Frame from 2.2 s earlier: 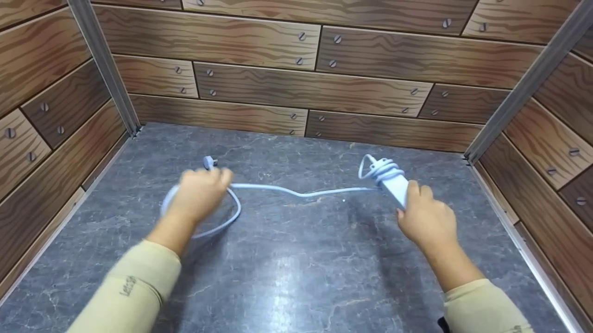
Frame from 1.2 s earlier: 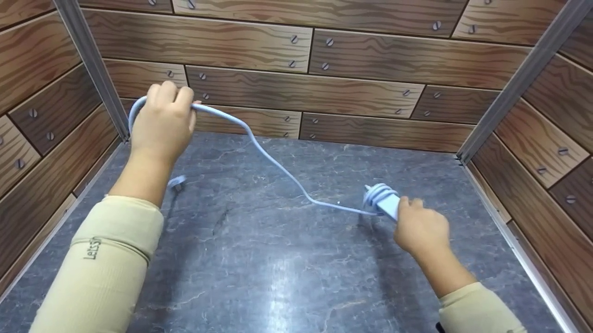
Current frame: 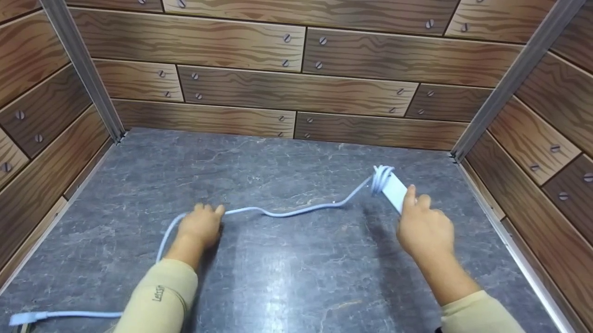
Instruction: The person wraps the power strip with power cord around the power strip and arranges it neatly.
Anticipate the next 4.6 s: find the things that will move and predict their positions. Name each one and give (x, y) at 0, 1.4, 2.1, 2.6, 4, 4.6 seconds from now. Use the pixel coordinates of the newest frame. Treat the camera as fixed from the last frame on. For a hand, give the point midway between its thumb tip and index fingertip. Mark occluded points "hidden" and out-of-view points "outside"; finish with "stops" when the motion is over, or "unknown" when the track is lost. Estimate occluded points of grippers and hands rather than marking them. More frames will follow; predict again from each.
light blue power strip with cord: (393, 190) (380, 189) (372, 198) (368, 196) (346, 223) (341, 231)
left hand: (231, 221) (278, 239) (291, 265) (327, 266) (331, 212) (328, 218)
right hand: (416, 204) (396, 204) (390, 213) (386, 212) (363, 234) (359, 241)

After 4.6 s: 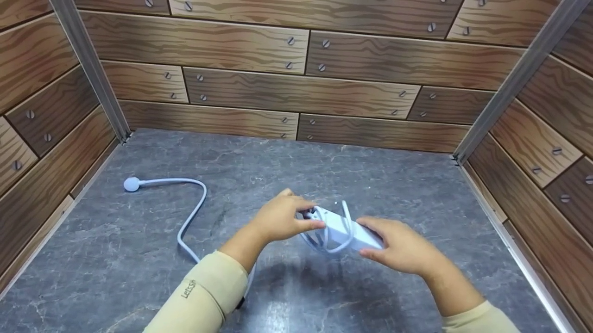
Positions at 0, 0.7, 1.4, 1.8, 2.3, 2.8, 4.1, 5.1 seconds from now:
light blue power strip with cord: (343, 230) (343, 231) (377, 181) (389, 181) (407, 183) (391, 199) (322, 259) (332, 183)
left hand: (330, 218) (333, 213) (338, 238) (314, 223) (282, 213) (295, 208) (298, 180) (318, 218)
right hand: (360, 240) (362, 238) (385, 197) (402, 200) (417, 200) (407, 216) (346, 248) (350, 203)

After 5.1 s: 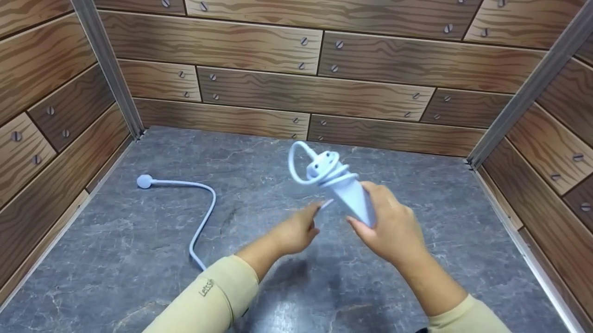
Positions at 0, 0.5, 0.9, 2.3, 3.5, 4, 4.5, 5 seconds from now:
light blue power strip with cord: (343, 185) (366, 182) (386, 187) (343, 235) (336, 249) (343, 195) (359, 180) (388, 174)
left hand: (328, 220) (320, 239) (297, 239) (304, 163) (292, 196) (302, 217) (304, 207) (294, 205)
right hand: (361, 205) (387, 201) (408, 207) (374, 233) (352, 252) (360, 215) (378, 199) (404, 196)

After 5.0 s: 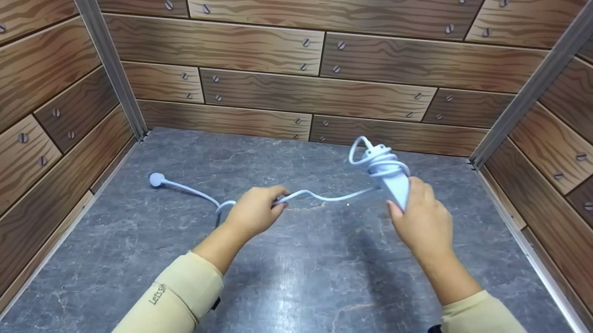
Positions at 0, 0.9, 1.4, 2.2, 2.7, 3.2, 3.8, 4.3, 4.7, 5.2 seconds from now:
light blue power strip with cord: (390, 174) (400, 186) (405, 193) (369, 218) (347, 253) (343, 260) (363, 221) (369, 180) (373, 162) (382, 167)
left hand: (297, 205) (267, 188) (263, 188) (278, 151) (275, 141) (263, 142) (275, 166) (290, 183) (299, 206) (304, 211)
right hand: (406, 196) (420, 211) (427, 216) (399, 226) (368, 242) (364, 255) (378, 227) (384, 198) (391, 185) (398, 188)

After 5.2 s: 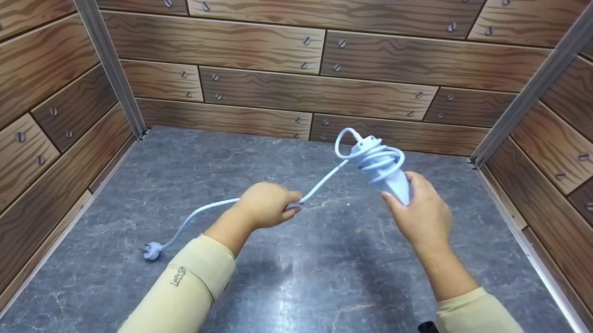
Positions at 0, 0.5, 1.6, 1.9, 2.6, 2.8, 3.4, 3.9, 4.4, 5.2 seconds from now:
light blue power strip with cord: (384, 167) (388, 178) (339, 232) (337, 240) (358, 189) (367, 172) (385, 155) (407, 158) (399, 170) (357, 225)
left hand: (304, 212) (314, 212) (321, 200) (324, 187) (330, 175) (331, 180) (344, 201) (336, 229) (326, 239) (340, 222)
right hand: (399, 188) (406, 199) (364, 231) (359, 239) (374, 202) (385, 188) (404, 175) (426, 176) (421, 186) (379, 225)

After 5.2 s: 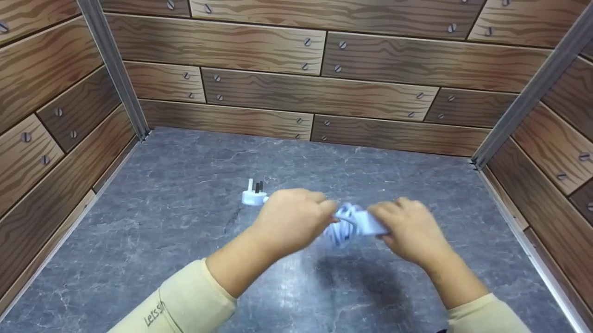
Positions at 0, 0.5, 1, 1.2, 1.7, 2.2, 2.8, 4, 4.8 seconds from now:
light blue power strip with cord: (357, 224) (345, 240) (346, 211) (347, 199) (331, 208) (315, 237) (318, 241) (317, 250) (317, 252)
left hand: (340, 221) (314, 198) (323, 205) (326, 217) (326, 243) (317, 273) (313, 273) (293, 268) (285, 277)
right hand: (379, 224) (369, 240) (366, 221) (367, 213) (353, 219) (338, 244) (342, 249) (337, 263) (339, 262)

